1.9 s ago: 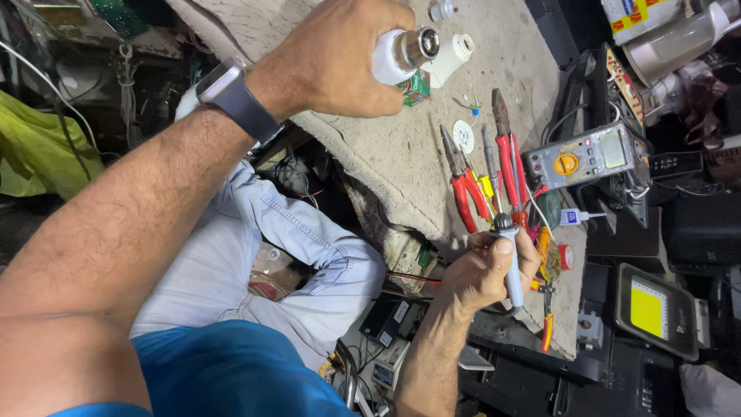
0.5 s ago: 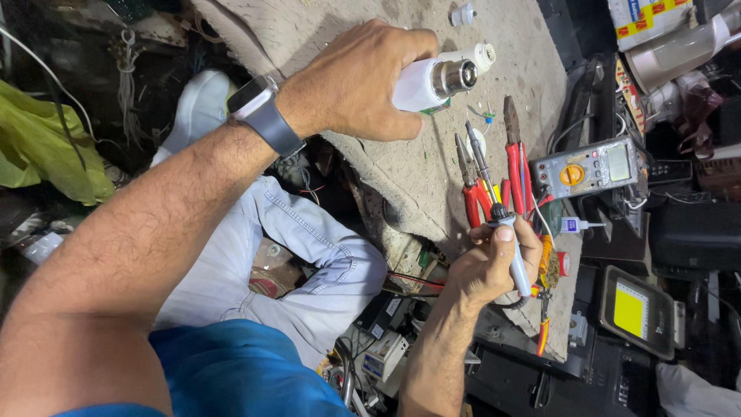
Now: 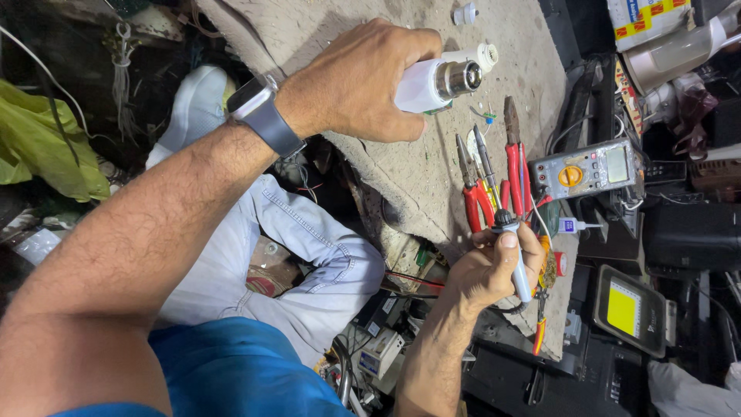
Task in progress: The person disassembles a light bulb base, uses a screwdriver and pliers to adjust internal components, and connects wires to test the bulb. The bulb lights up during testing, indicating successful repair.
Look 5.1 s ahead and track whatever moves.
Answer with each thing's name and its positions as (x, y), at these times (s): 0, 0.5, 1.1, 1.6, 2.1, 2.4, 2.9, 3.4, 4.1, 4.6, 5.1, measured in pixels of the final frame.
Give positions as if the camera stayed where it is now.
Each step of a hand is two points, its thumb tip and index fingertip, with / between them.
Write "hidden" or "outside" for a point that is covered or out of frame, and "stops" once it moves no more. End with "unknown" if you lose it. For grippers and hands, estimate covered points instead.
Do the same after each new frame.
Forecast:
white LED bulb with metal base: (428, 86) (431, 107) (418, 110) (400, 91) (370, 79) (357, 71) (383, 79) (382, 57) (251, 145) (258, 178) (256, 165)
soldering iron with grey handle: (505, 221) (508, 234) (501, 227) (494, 210) (476, 214) (467, 207) (479, 195) (471, 169) (459, 227) (427, 257) (413, 252)
left hand: (417, 117)/(419, 80) (415, 138)/(417, 102) (398, 134)/(398, 94) (386, 125)/(391, 84) (355, 117)/(357, 71) (339, 107)/(343, 65) (368, 115)/(372, 73) (364, 88)/(368, 53) (264, 171)/(257, 133) (267, 194)/(274, 158) (259, 181)/(277, 126)
right hand: (515, 241)/(521, 229) (517, 252)/(521, 239) (507, 239)/(514, 225) (504, 232)/(513, 217) (485, 233)/(492, 219) (475, 227)/(484, 213) (487, 212)/(499, 202) (478, 183)/(489, 173) (477, 245)/(475, 227) (447, 278)/(444, 257) (432, 272)/(430, 248)

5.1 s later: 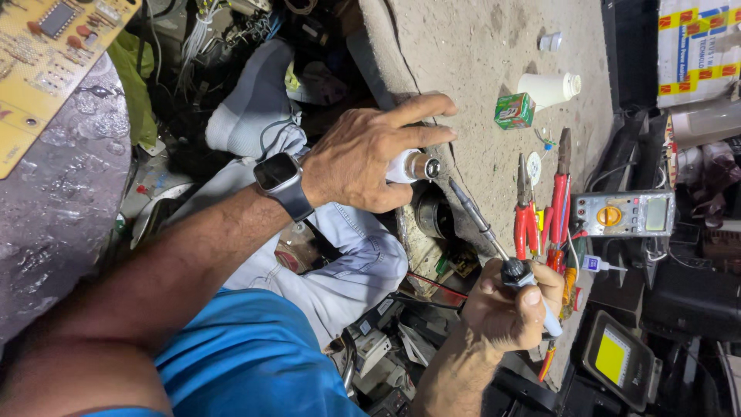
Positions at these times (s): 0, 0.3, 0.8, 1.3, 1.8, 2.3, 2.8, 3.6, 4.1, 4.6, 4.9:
white LED bulb with metal base: (408, 166) (402, 163) (395, 152) (392, 147) (387, 142) (378, 126) (369, 110) (362, 83) (361, 80) (349, 68) (338, 43)
soldering iron with grey handle: (515, 273) (507, 259) (506, 246) (497, 239) (495, 237) (487, 222) (480, 208) (471, 186) (474, 181) (530, 170) (527, 109)
left hand: (404, 180)/(441, 137) (397, 178)/(437, 131) (389, 167)/(428, 121) (384, 164)/(424, 114) (383, 165)/(423, 118) (371, 145)/(410, 93) (363, 127)/(400, 76) (358, 103)/(390, 50) (358, 99)/(388, 47) (350, 82)/(386, 33) (340, 61)/(370, 12)
right hand: (537, 295)/(532, 273) (530, 277)/(522, 260) (526, 264)/(522, 246) (517, 256)/(516, 237) (516, 259)/(513, 239) (506, 239)/(505, 222) (497, 223)/(495, 208) (489, 198)/(483, 187) (490, 193)/(484, 183) (542, 183)/(545, 173) (539, 124)/(545, 117)

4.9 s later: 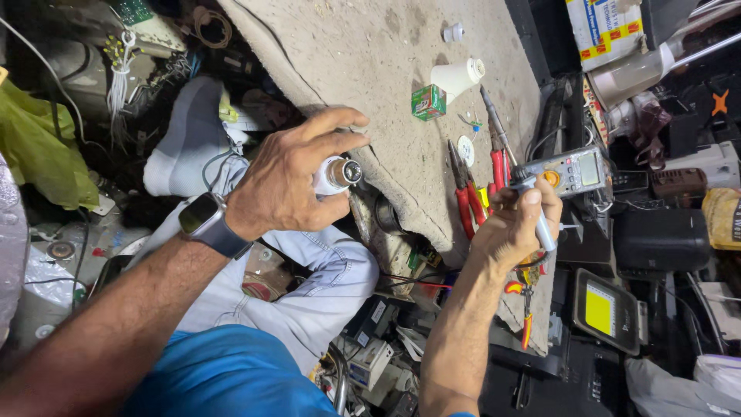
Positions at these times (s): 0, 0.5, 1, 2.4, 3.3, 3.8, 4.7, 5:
white LED bulb with metal base: (333, 175) (327, 155) (327, 158) (355, 186) (361, 190) (359, 183) (371, 174) (373, 178)
soldering iron with grey handle: (521, 180) (494, 170) (493, 169) (508, 184) (509, 193) (513, 194) (491, 233) (489, 233)
left hand: (339, 191)/(362, 141) (335, 172)/(350, 124) (332, 177)/(346, 136) (361, 202)/(375, 166) (369, 206)/(381, 171) (367, 202)/(379, 165) (374, 194)/(380, 162) (375, 197)/(381, 166)
right hand: (538, 196)/(539, 184) (509, 182)/(511, 174) (508, 180)/(511, 173) (522, 197)/(526, 189) (525, 206)/(526, 196) (530, 205)/(528, 195) (518, 249)/(506, 228) (514, 246)/(507, 225)

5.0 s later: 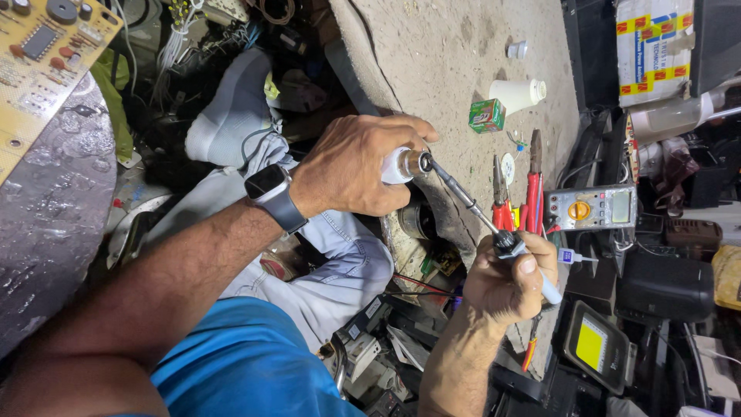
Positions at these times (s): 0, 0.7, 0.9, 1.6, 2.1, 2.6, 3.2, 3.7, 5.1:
white LED bulb with metal base: (401, 166) (405, 171) (406, 173) (409, 179) (410, 181) (412, 184) (414, 188) (414, 191) hidden
soldering iron with grey handle: (507, 244) (509, 249) (511, 251) (515, 258) (529, 263) (523, 268) (522, 273) (533, 284) outside
left hand: (399, 186)/(411, 155) (403, 191)/(419, 162) (404, 193)/(420, 164) (406, 198)/(423, 168) (407, 200)/(423, 172) (409, 203)/(427, 174) (410, 206)/(427, 178) (410, 210)/(418, 186) (377, 242)/(393, 224)
right hand: (531, 262)/(527, 239) (535, 262)/(526, 240) (537, 264)/(526, 241) (541, 267)/(530, 247) (555, 273)/(543, 254) (552, 278)/(539, 257) (550, 282)/(539, 262) (561, 296)/(554, 275) outside

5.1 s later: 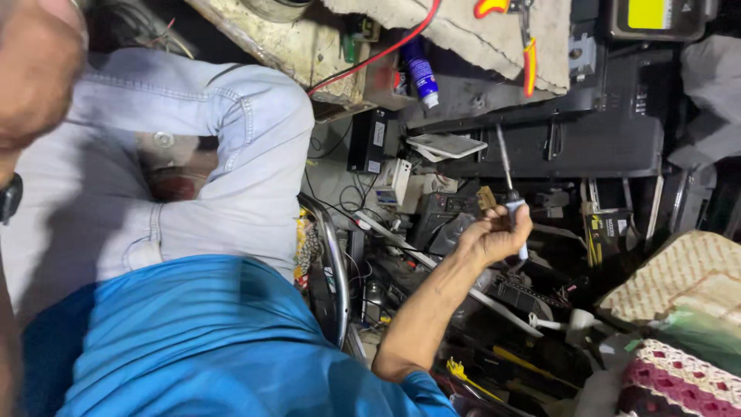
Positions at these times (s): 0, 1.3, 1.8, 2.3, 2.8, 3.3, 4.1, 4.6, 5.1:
white LED bulb with metal base: hidden (137, 145) (146, 145) (144, 149) (87, 158) (62, 151) (60, 154) (67, 150) (68, 145)
soldering iron with grey handle: (514, 203) (446, 127) stops
left hand: (154, 76)/(137, 25) (196, 140)/(161, 105) (143, 118)/(98, 41) (139, 114)/(128, 99) (125, 131)/(101, 104) (120, 137)/(60, 96) (123, 139)/(46, 96) (127, 134)/(51, 91) (126, 131)/(63, 96)
right hand: (529, 212)/(513, 210) (423, 138)/(420, 142) (181, 179)/(185, 117) (170, 196)/(176, 149) (181, 187)/(191, 132) (281, 301)/(333, 299) (120, 187)/(106, 86) (120, 197)/(102, 88) (116, 195)/(97, 89)

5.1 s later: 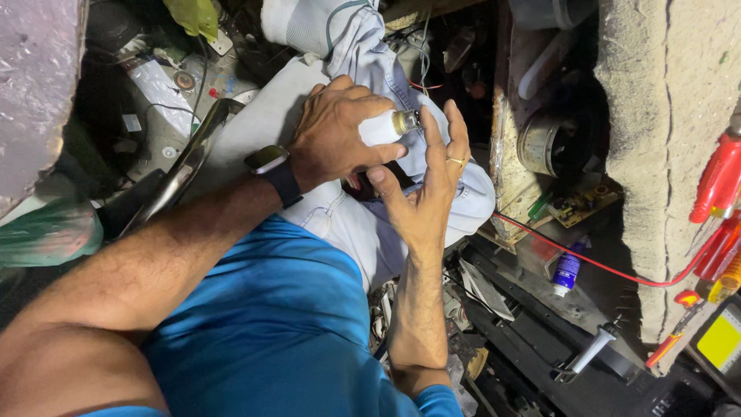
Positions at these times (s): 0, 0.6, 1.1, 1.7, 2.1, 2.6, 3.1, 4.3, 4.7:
white LED bulb with metal base: (381, 127) (379, 127) (375, 129) (359, 119) (346, 121) (352, 138) (352, 140) (352, 140) (394, 142)
left hand: (421, 152)/(410, 104) (423, 151)/(408, 100) (413, 153)/(395, 106) (395, 134)/(368, 116) (394, 129)/(367, 118) (391, 162)/(371, 137) (391, 162)/(366, 141) (395, 160)/(365, 144) (432, 163)/(413, 142)
right hand: (364, 171)/(425, 114) (360, 167)/(422, 110) (356, 163)/(412, 111) (394, 136)/(418, 114) (457, 117)/(480, 106) (396, 119)/(394, 103) (384, 126)/(384, 111) (387, 129)/(436, 102) (448, 171)/(448, 169)

